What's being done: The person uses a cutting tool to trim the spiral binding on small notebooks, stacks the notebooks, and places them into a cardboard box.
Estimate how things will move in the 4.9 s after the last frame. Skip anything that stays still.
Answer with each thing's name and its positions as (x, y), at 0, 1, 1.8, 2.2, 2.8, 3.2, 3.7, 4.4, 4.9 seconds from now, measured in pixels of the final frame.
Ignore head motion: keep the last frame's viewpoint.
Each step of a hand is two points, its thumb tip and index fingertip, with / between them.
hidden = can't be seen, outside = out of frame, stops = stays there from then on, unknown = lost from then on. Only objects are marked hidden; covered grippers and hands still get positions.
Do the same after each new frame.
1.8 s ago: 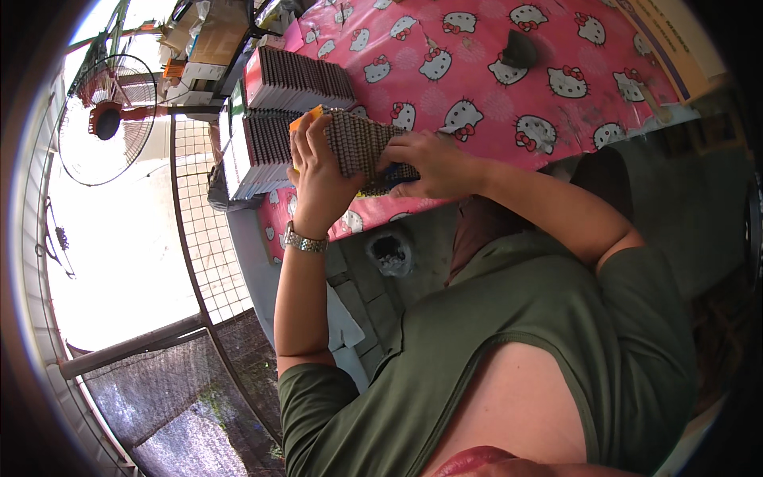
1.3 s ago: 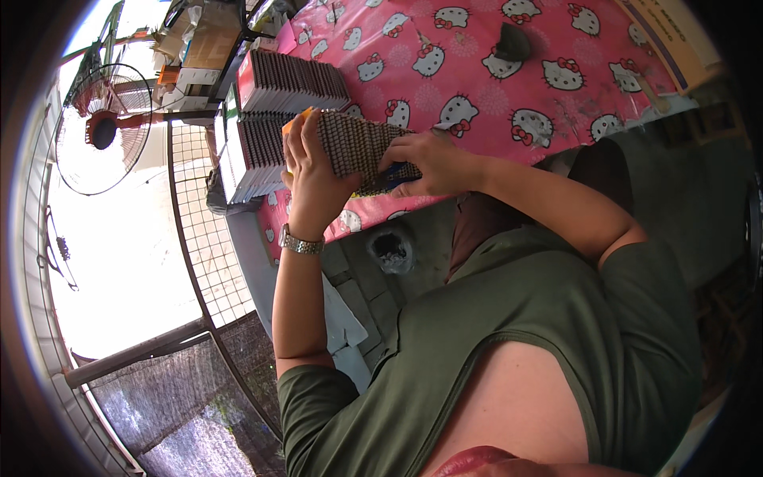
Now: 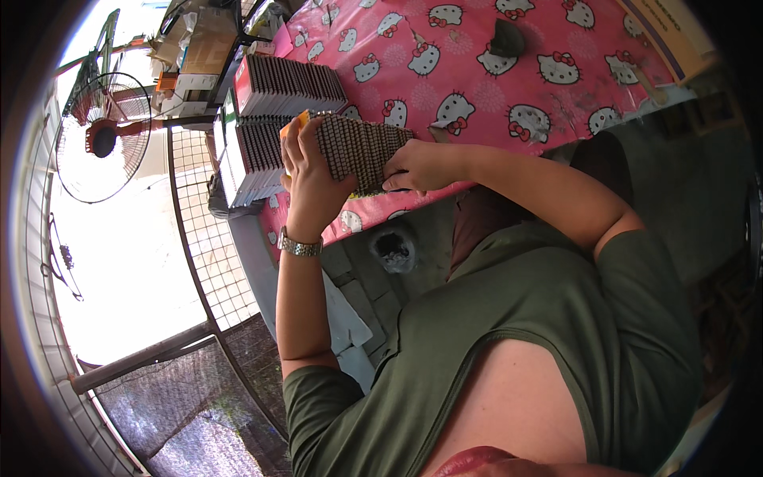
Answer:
blue-handled wire cutters: (395, 178) (403, 172) (408, 175) stops
left hand: (346, 178)/(317, 119) (345, 178)/(317, 119) (366, 193)/(385, 166) (355, 195)/(374, 178) (350, 199)/(370, 183) (354, 196)/(377, 178) (360, 194)/(378, 179) (360, 195)/(382, 178) (364, 194)/(384, 177)
right hand: (392, 204)/(391, 193) (401, 195)/(399, 185) (420, 190)/(403, 167) (412, 198)/(397, 172) (407, 201)/(399, 186) (408, 199)/(400, 182) (411, 198)/(401, 179) (411, 196)/(404, 182) (418, 196)/(405, 174)

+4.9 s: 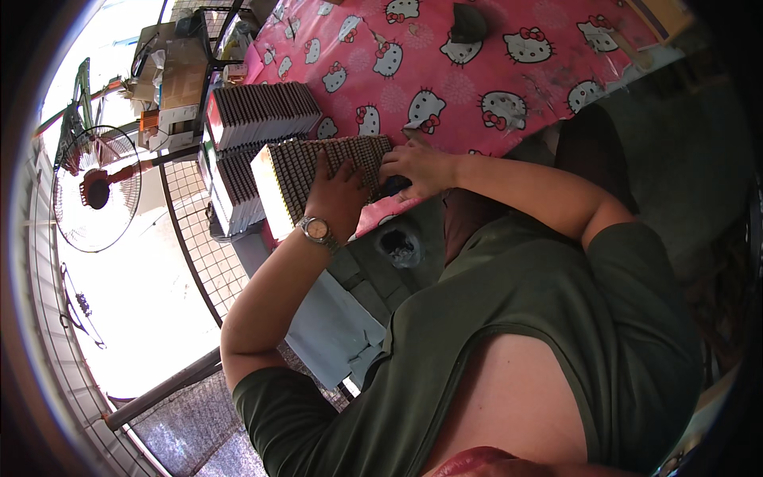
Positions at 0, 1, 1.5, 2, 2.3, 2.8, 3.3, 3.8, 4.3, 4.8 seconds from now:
left hand: (346, 209)/(364, 188) (360, 204)/(374, 184) (358, 202)/(373, 184) (362, 201)/(376, 184) (361, 204)/(376, 184) (363, 201)/(380, 180) (378, 193)/(386, 177) (377, 194)/(383, 180) (374, 197)/(388, 180) (380, 198)/(394, 176)
right hand: (401, 201)/(385, 182) (396, 200)/(392, 188) (406, 199)/(392, 178) (405, 199)/(394, 185) (404, 198)/(395, 183) (409, 195)/(398, 179) (415, 198)/(398, 176) (407, 196)/(407, 186) (412, 200)/(406, 183) (413, 195)/(410, 179)

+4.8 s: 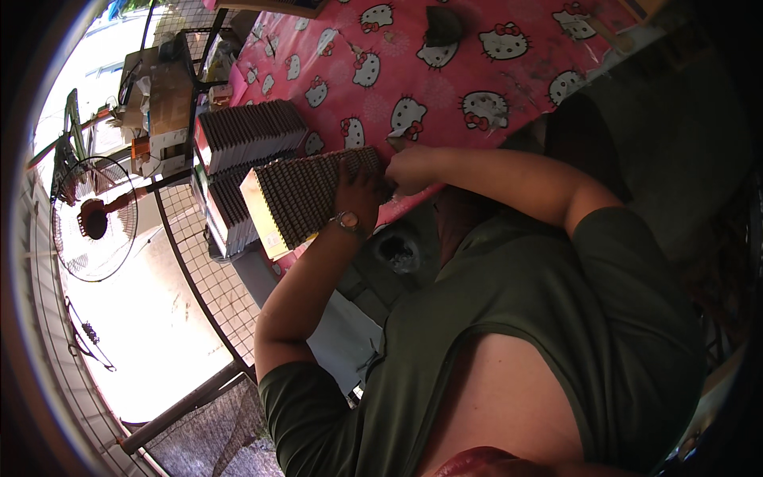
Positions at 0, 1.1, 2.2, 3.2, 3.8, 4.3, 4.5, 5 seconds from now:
stack of yellow spiral notebooks: (305, 197) (305, 197) (305, 196) (311, 191) (327, 192) (320, 196) (324, 185) (321, 195)
blue-handled wire cutters: (390, 188) (394, 188) (395, 187) (407, 159) (407, 163) (407, 166) (426, 180) (383, 156)
left hand: (371, 210)/(383, 186) (377, 201)/(388, 181) (384, 199)/(393, 178) (231, 268)/(232, 259) (365, 218)/(370, 200) (325, 220)/(333, 204) (329, 212)/(343, 198) (358, 226)/(380, 201)
right hand: (404, 204)/(399, 187) (408, 197)/(392, 178) (413, 192)/(402, 178) (411, 163)/(409, 147) (364, 162)/(361, 160) (414, 176)/(408, 145) (415, 175)/(414, 165) (385, 139)/(379, 141)

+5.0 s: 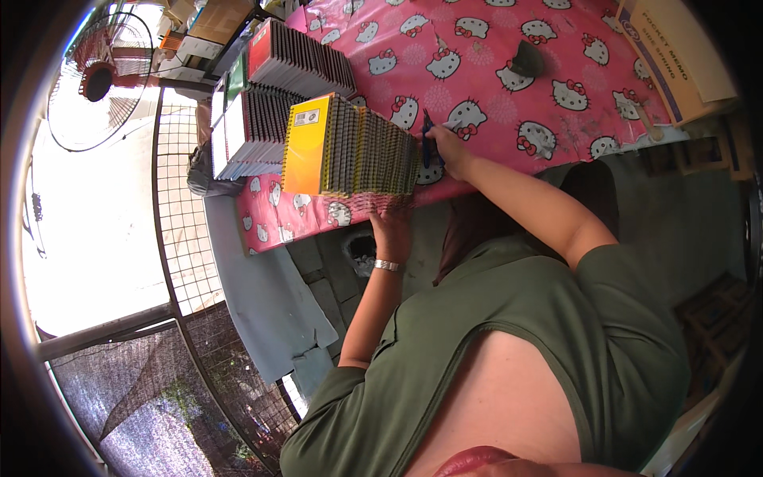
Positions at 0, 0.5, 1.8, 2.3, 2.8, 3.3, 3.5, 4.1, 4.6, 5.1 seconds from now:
stack of yellow spiral notebooks: (346, 150) (346, 140) (349, 133) stops
blue-handled wire cutters: (427, 140) (429, 133) (363, 163) (373, 159) (381, 160) (388, 162) (381, 170) (385, 171) (395, 167) (397, 168)
left hand: (371, 195)/(400, 182) (365, 160)/(360, 144) (345, 185)/(340, 180) (318, 192)/(337, 185) (331, 186)/(337, 183) (336, 188)/(339, 183) (353, 189)/(349, 184) (352, 197)/(349, 189) (356, 193)/(354, 186) (361, 191)/(358, 184)
right hand: (437, 125)/(429, 125) (428, 122)/(422, 127) (386, 149)/(387, 136) (389, 141)/(384, 134) (391, 134)/(389, 130) (398, 141)/(400, 138) (392, 146)/(393, 141) (396, 150)/(397, 146) (406, 147)/(405, 141) (408, 145)/(408, 139)

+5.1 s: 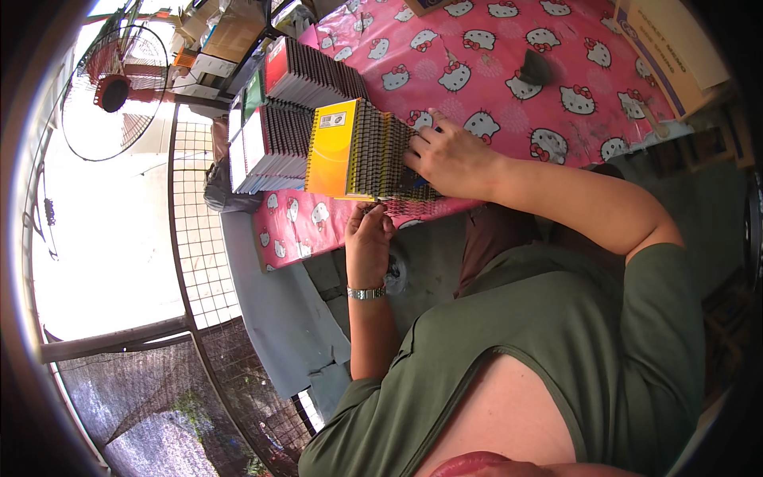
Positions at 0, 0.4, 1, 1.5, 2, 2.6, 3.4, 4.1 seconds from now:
blue-handled wire cutters: (411, 182) (410, 186) (407, 187) (417, 183) (419, 182) (415, 187) (420, 189) (427, 186)
bunch of black spiral offcuts: (368, 211) (371, 212) (371, 212) (373, 212) (375, 211) (378, 210) stops
left hand: (378, 207)/(374, 200) (388, 206)/(381, 200) (387, 206)/(382, 203) (382, 208)/(379, 201) (382, 208)/(377, 200) (393, 206)/(386, 202) stops
right hand: (420, 160)/(420, 155) (424, 167)/(424, 163) (417, 168)/(415, 163) (420, 162)/(418, 156) (423, 163)/(420, 156) (426, 170)/(424, 164) (433, 175)/(432, 172) (436, 172)/(433, 168)

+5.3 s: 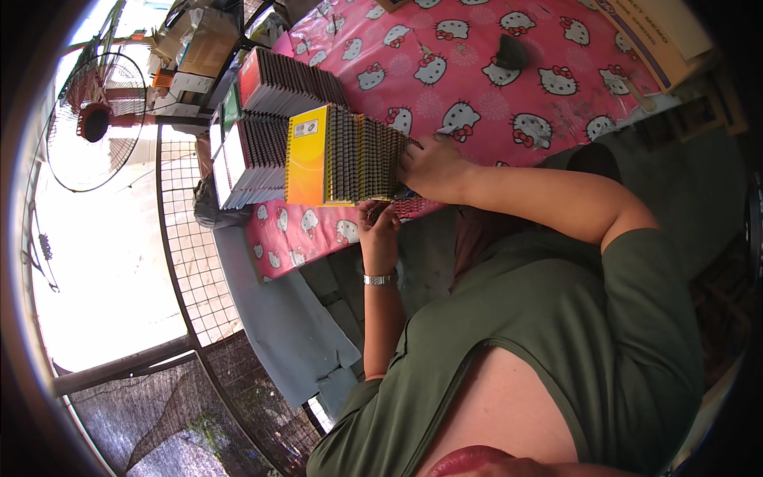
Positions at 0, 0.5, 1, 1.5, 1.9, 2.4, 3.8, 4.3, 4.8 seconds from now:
blue-handled wire cutters: (407, 191) (412, 187) (416, 186) (422, 186) (417, 191) (416, 191) (426, 183) stops
bunch of black spiral offcuts: (374, 213) (377, 213) (378, 215) (380, 215) (385, 212) (390, 211) (390, 214) (397, 209) (396, 210)
left hand: (388, 206)/(378, 202) (391, 207)/(378, 203) (390, 207)/(380, 204) (392, 207)/(384, 204) (399, 208)/(389, 205) (405, 207)/(395, 204) (402, 205)/(398, 203) (411, 204)/(401, 201) (412, 205)/(400, 202)
right hand: (417, 178)/(411, 170) (417, 173)/(411, 166) (422, 171)/(419, 165) (427, 171)/(427, 169) (432, 182)/(435, 182) (432, 183)/(435, 184) (438, 173)/(437, 170) (437, 180)/(435, 177) (438, 181)/(439, 180)

